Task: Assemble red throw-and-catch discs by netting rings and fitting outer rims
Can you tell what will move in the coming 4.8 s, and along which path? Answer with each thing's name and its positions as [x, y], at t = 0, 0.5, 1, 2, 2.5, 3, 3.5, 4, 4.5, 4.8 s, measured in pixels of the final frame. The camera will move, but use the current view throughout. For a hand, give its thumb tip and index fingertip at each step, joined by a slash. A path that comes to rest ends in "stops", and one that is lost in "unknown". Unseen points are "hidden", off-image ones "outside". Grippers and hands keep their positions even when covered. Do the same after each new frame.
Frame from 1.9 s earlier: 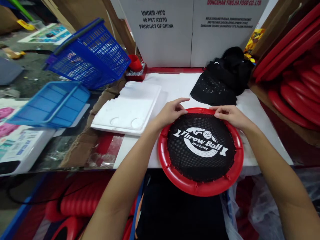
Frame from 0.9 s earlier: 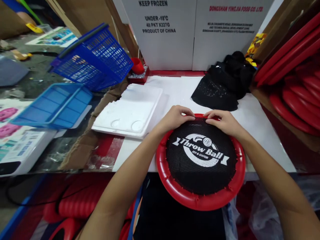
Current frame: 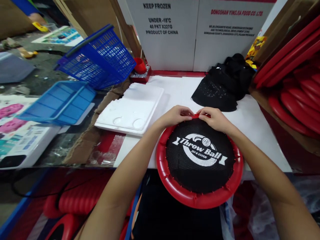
red ring with black Throw Ball net: [199, 159] [197, 159] [198, 158] [191, 145] [191, 145] [190, 150] [193, 150] [188, 172] [191, 179] [189, 183]
smooth red outer rim: hidden hidden hidden hidden hidden outside outside [195, 148] [186, 180] [184, 187]
left hand: [192, 119]/[195, 118] [190, 118]/[190, 120] [191, 120]/[192, 120] [203, 146]/[204, 131] [201, 163]/[203, 157] [169, 199]/[170, 197] [175, 182]/[183, 172] [192, 223]/[195, 187] outside/[180, 198] outside/[177, 200]
right hand: [199, 116]/[199, 119] [199, 116]/[200, 119] [201, 120]/[197, 119] [293, 42]/[288, 36] outside outside [316, 183]/outside [251, 203]/[225, 171] [276, 239]/[245, 204] outside/[239, 215]

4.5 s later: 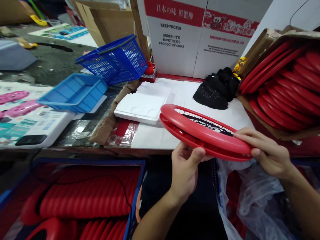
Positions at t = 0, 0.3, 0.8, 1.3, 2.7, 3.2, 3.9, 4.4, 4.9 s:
red ring with black Throw Ball net: [205, 135] [204, 138] [207, 137] [208, 138] [201, 151] [195, 144] [187, 134] [198, 144] [223, 93]
smooth red outer rim: [206, 128] [204, 133] [207, 134] [207, 135] [201, 151] [195, 145] [187, 135] [199, 144] [232, 87]
left hand: [201, 147]/[202, 139] [198, 150]/[200, 142] [198, 149]/[201, 142] [195, 148]/[199, 141] [183, 169]/[178, 168] unknown
right hand: [251, 151]/[236, 134] [248, 159]/[234, 142] [249, 160]/[234, 144] [247, 158]/[234, 142] unknown

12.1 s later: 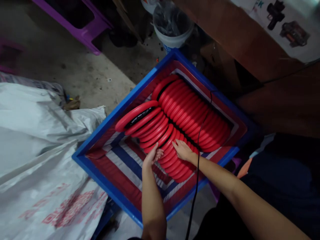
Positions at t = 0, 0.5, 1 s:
right hand: [177, 150]/[173, 142] [176, 145]/[175, 137] [191, 152]/[192, 148]

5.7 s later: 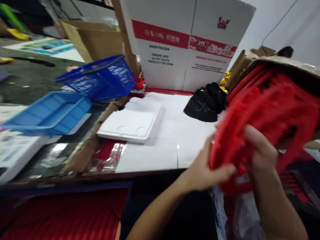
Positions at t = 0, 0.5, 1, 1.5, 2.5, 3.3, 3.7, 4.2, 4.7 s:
red pegged plastic ring: [265, 137] [167, 76] [210, 151] [189, 154] [189, 153] [197, 140] stops
red pegged plastic ring: [233, 133] [156, 99] [155, 105] stops
red pegged plastic ring: [247, 133] [162, 95] [168, 97] stops
black Throw Ball mesh net: hidden hidden hidden [200, 107] [187, 134] [189, 128] [193, 140] [205, 121] [193, 138]
left hand: [233, 166]/[222, 129] [153, 91]/[145, 90] [189, 146]/[181, 111] [182, 129]/[183, 129] [192, 122]/[189, 121] [193, 125]/[193, 125] [193, 133]/[191, 130] [203, 129]/[202, 128] [196, 150]/[192, 154]
right hand: [224, 111]/[215, 108] [135, 83]/[138, 78] [205, 184]/[198, 166] [208, 107]/[208, 108] [197, 126]/[197, 130] [196, 115]/[190, 114] [203, 141]/[200, 143] [214, 124]/[215, 124] [208, 139]/[204, 141]

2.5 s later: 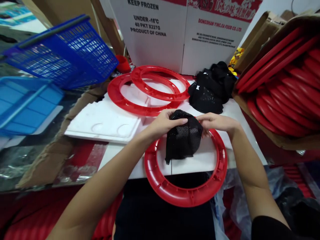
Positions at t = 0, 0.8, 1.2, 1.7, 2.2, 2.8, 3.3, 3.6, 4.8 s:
red pegged plastic ring: [186, 163] [197, 141] [199, 141] [199, 141] [199, 141] [195, 143] [194, 142] [194, 142] [187, 150]
black Throw Ball mesh net: [183, 136] [186, 130] [191, 143] [208, 119] [192, 139] [194, 138] [191, 139] [188, 137] [188, 149]
left hand: [190, 121]/[187, 118] [192, 126]/[191, 126] [192, 134]/[190, 130] [204, 131]/[204, 131] [195, 158]/[190, 160] [190, 143]/[188, 141] [193, 137]/[189, 131] [191, 135]/[189, 126] [182, 129]/[183, 129]
right hand: [197, 127]/[197, 131] [197, 110]/[189, 107] [204, 146]/[201, 146] [220, 122]/[221, 123] [211, 140]/[206, 142] [223, 132]/[217, 132] [210, 131]/[201, 126] [202, 142]/[198, 135] [194, 126]/[188, 123]

